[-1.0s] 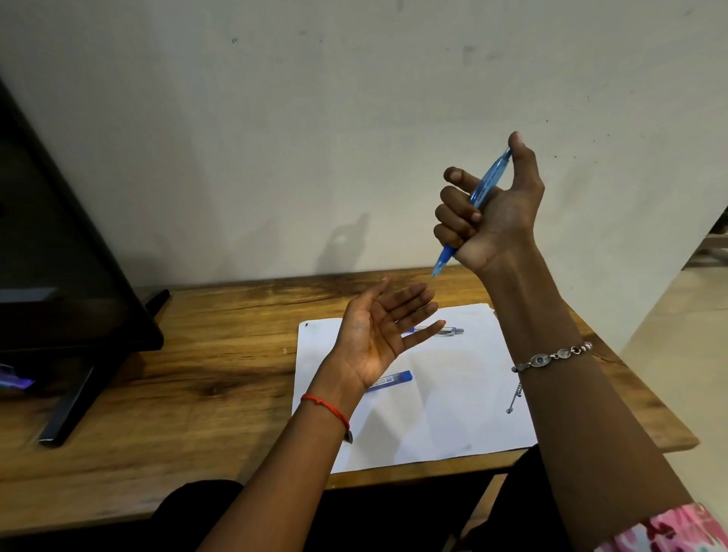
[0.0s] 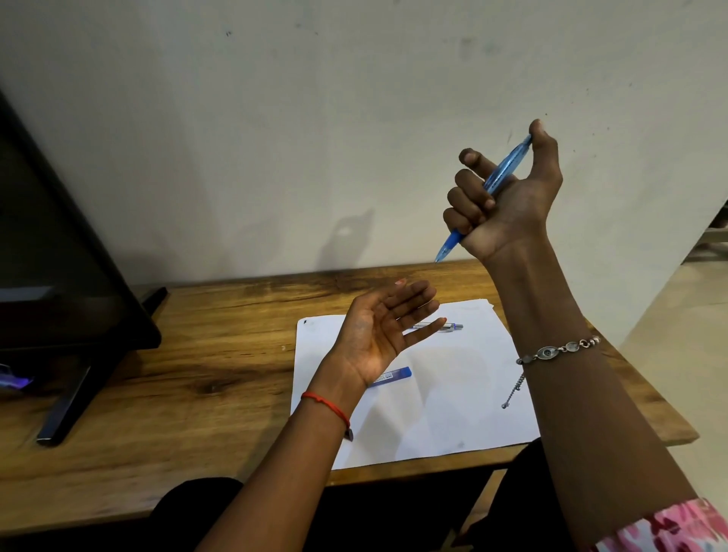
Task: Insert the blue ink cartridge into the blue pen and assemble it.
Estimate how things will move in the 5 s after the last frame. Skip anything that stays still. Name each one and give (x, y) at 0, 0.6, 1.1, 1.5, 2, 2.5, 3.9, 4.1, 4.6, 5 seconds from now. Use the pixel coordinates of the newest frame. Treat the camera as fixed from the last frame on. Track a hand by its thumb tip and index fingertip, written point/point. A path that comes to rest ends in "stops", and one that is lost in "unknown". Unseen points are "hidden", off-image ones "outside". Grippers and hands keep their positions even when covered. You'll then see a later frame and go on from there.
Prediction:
translucent light blue pen: (485, 196) (482, 197) (481, 199) (484, 197) (481, 195) (483, 204) (482, 220) (483, 220) (438, 240) (404, 256)
left hand: (408, 285)/(434, 288) (412, 287)/(435, 290) (412, 289)/(436, 289) (414, 291)/(437, 291) (413, 291)/(436, 290) (414, 291)/(436, 290) (409, 288)/(438, 287) (407, 289)/(435, 284) (399, 274)/(403, 257) (362, 265)/(368, 261)
right hand: (528, 128)/(470, 167) (523, 125)/(466, 169) (519, 126)/(467, 169) (522, 124)/(467, 168) (524, 124)/(459, 171) (516, 138)/(476, 180) (528, 177)/(489, 194) (532, 178)/(486, 195) (453, 220)/(446, 226) (415, 253)/(411, 248)

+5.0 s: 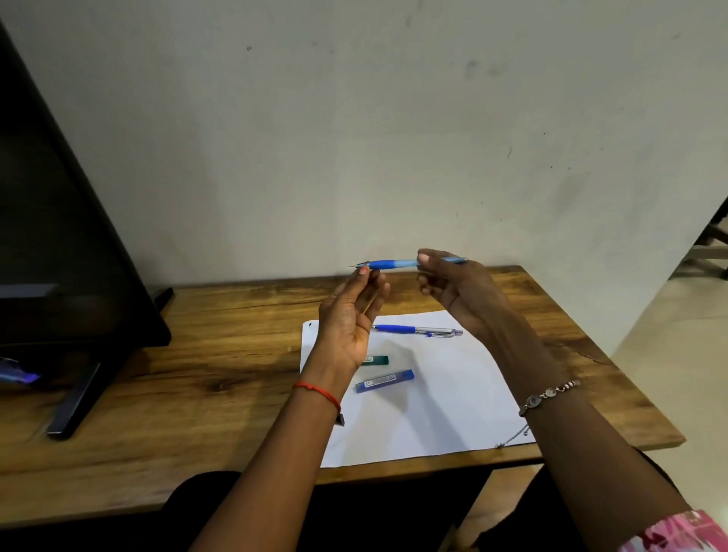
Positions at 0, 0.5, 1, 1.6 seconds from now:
translucent light blue pen: (409, 263) (412, 305) (405, 339) (403, 344)
left hand: (370, 270)/(376, 266) (374, 295)/(376, 296) (352, 301)/(342, 294) (350, 299)/(344, 289)
right hand: (420, 260)/(417, 256) (419, 316)/(418, 307) (411, 339)/(412, 328) (409, 346)/(411, 330)

